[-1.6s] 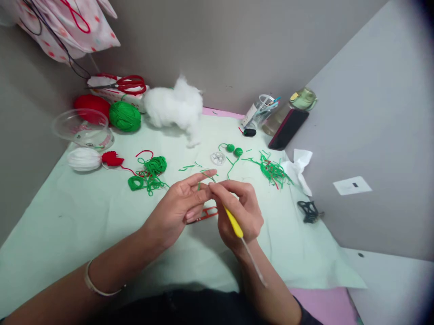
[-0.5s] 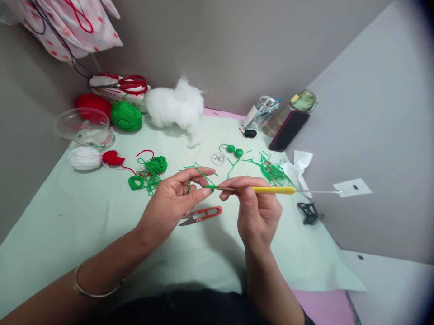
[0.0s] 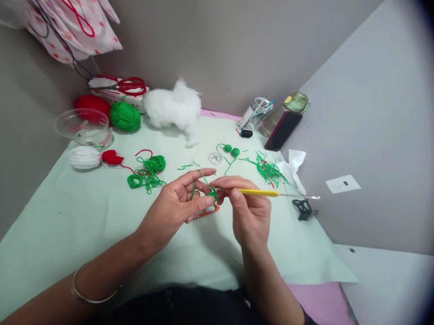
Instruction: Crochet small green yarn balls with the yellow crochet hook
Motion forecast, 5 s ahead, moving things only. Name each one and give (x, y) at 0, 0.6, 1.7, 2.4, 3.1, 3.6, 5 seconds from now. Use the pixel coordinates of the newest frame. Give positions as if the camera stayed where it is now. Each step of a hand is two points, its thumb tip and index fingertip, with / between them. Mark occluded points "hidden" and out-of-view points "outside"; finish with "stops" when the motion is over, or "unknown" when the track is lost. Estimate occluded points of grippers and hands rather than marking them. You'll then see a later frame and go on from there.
yellow crochet hook: (258, 192) (300, 277) outside outside (259, 316) (276, 281) outside
small green crochet piece: (213, 195) (219, 243) (225, 272) (223, 265) (222, 269) (225, 265) (221, 263)
small coil of green yarn: (135, 181) (135, 181) (135, 181) (135, 181) (143, 202) (143, 230) (146, 236)
left hand: (218, 195)/(217, 172) (225, 242)/(230, 220) (230, 277)/(229, 246) (230, 276)/(228, 231) (226, 263)/(228, 235) (228, 271)/(228, 237) (228, 267)/(228, 237)
right hand: (233, 189)/(222, 188) (255, 250)/(244, 248) (260, 298)/(245, 302) (229, 285)/(219, 290) (233, 274)/(229, 278) (251, 265)/(241, 267) (230, 275)/(224, 277)

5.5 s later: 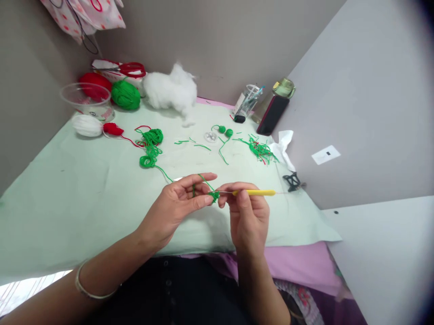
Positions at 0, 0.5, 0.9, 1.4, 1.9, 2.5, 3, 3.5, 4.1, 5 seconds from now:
yellow crochet hook: (258, 192) (267, 212) (222, 242) (250, 212) (252, 200) (258, 222) (253, 205) (253, 202) (264, 212) (254, 211)
small coil of green yarn: (147, 162) (147, 162) (147, 162) (150, 164) (151, 166) (151, 166) (159, 172) (158, 173) (158, 173) (162, 176)
right hand: (239, 189)/(226, 189) (237, 204)/(224, 199) (212, 208)/(203, 200) (220, 200)/(211, 193) (229, 192)/(220, 190) (228, 206)/(216, 198) (230, 196)/(217, 193) (233, 194)/(222, 192) (237, 202)/(223, 198) (228, 197)/(216, 193)

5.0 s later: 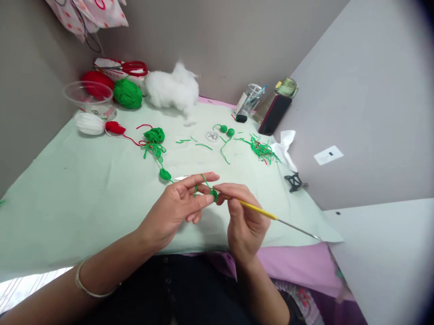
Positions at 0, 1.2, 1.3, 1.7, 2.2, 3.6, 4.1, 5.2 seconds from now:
yellow crochet hook: (258, 210) (266, 217) (264, 221) (257, 218) hidden (253, 197) (258, 191) (265, 210)
small coil of green yarn: (165, 174) (168, 173) (168, 173) (174, 179) (173, 180) (175, 178) stops
left hand: (220, 194)/(221, 177) (213, 195)/(215, 177) (212, 195)/(214, 177) (213, 190)/(218, 178) (213, 188)/(218, 177) (218, 196)/(220, 180) (213, 195)/(216, 178) (213, 188)/(217, 177)
right hand: (231, 196)/(219, 192) (236, 205)/(225, 198) (235, 208)/(224, 201) (228, 203)/(218, 195) unknown

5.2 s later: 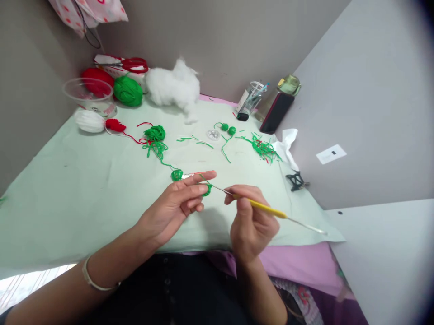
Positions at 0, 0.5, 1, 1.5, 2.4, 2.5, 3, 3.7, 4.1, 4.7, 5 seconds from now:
yellow crochet hook: (267, 209) (257, 190) (253, 227) (256, 207) (261, 190) (264, 194) (236, 235) (243, 220) (259, 200) (257, 193) (255, 195)
small green crochet piece: (207, 190) (213, 196) (210, 196) (214, 195) (213, 197) (212, 197) (211, 195) (211, 197) (215, 194) (208, 196) (212, 197)
left hand: (214, 186)/(219, 176) (217, 194)/(218, 176) (216, 194)/(216, 174) (217, 192)/(218, 175) (214, 191)/(221, 178) (214, 191)/(220, 179) (216, 194)/(217, 176) (214, 188)/(219, 177) (217, 195)/(219, 177) stops
right hand: (234, 197)/(224, 190) (242, 188)/(230, 189) (223, 207)/(213, 197) (226, 196)/(215, 191) (247, 189)/(233, 190) (246, 192)/(232, 191) (219, 206)/(210, 196) (223, 200)/(216, 192) (233, 192)/(224, 188) (240, 189)/(228, 189) (236, 190)/(224, 190)

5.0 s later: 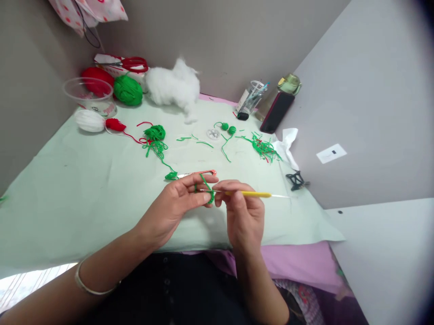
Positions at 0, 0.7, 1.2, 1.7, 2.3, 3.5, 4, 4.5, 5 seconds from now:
yellow crochet hook: (254, 194) (268, 206) (269, 204) (250, 213) (266, 199) (269, 203) (260, 199) (266, 200) (263, 217)
left hand: (214, 193)/(219, 179) (211, 192)/(216, 181) (210, 188)/(216, 175) (209, 185)/(215, 174) (210, 185)/(208, 185) (215, 192)/(212, 190) (217, 195)/(211, 167) (213, 190)/(213, 171) (214, 189)/(217, 177)
right hand: (235, 190)/(224, 189) (239, 199)/(226, 193) (236, 197)/(224, 191) (228, 197)/(221, 190) (241, 192)/(231, 189) (243, 194)/(234, 192) (238, 193)/(226, 190) (246, 195)/(231, 193) (229, 200)/(219, 193)

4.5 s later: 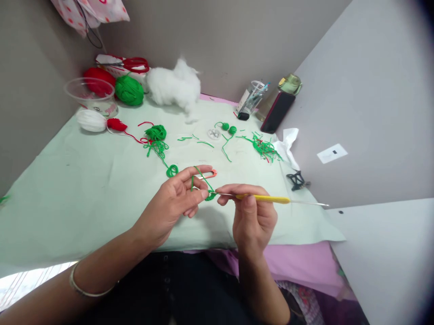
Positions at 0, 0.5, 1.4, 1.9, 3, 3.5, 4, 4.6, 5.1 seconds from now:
yellow crochet hook: (267, 199) (264, 216) (258, 200) (263, 195) (242, 216) (252, 201) (258, 192) (271, 205) (273, 214)
left hand: (214, 189)/(214, 170) (215, 188)/(218, 176) (218, 193)/(219, 176) (214, 192)/(218, 177) (217, 191)/(218, 174) (215, 192)/(220, 180) (213, 193)/(218, 180) (214, 193)/(217, 181) (213, 194)/(215, 183)
right hand: (247, 194)/(232, 192) (230, 200)/(220, 192) (232, 191)/(223, 186) (245, 193)/(232, 191) (218, 198)/(212, 188) (231, 193)/(220, 189) (243, 190)/(231, 189) (245, 199)/(231, 195) (244, 204)/(230, 199)

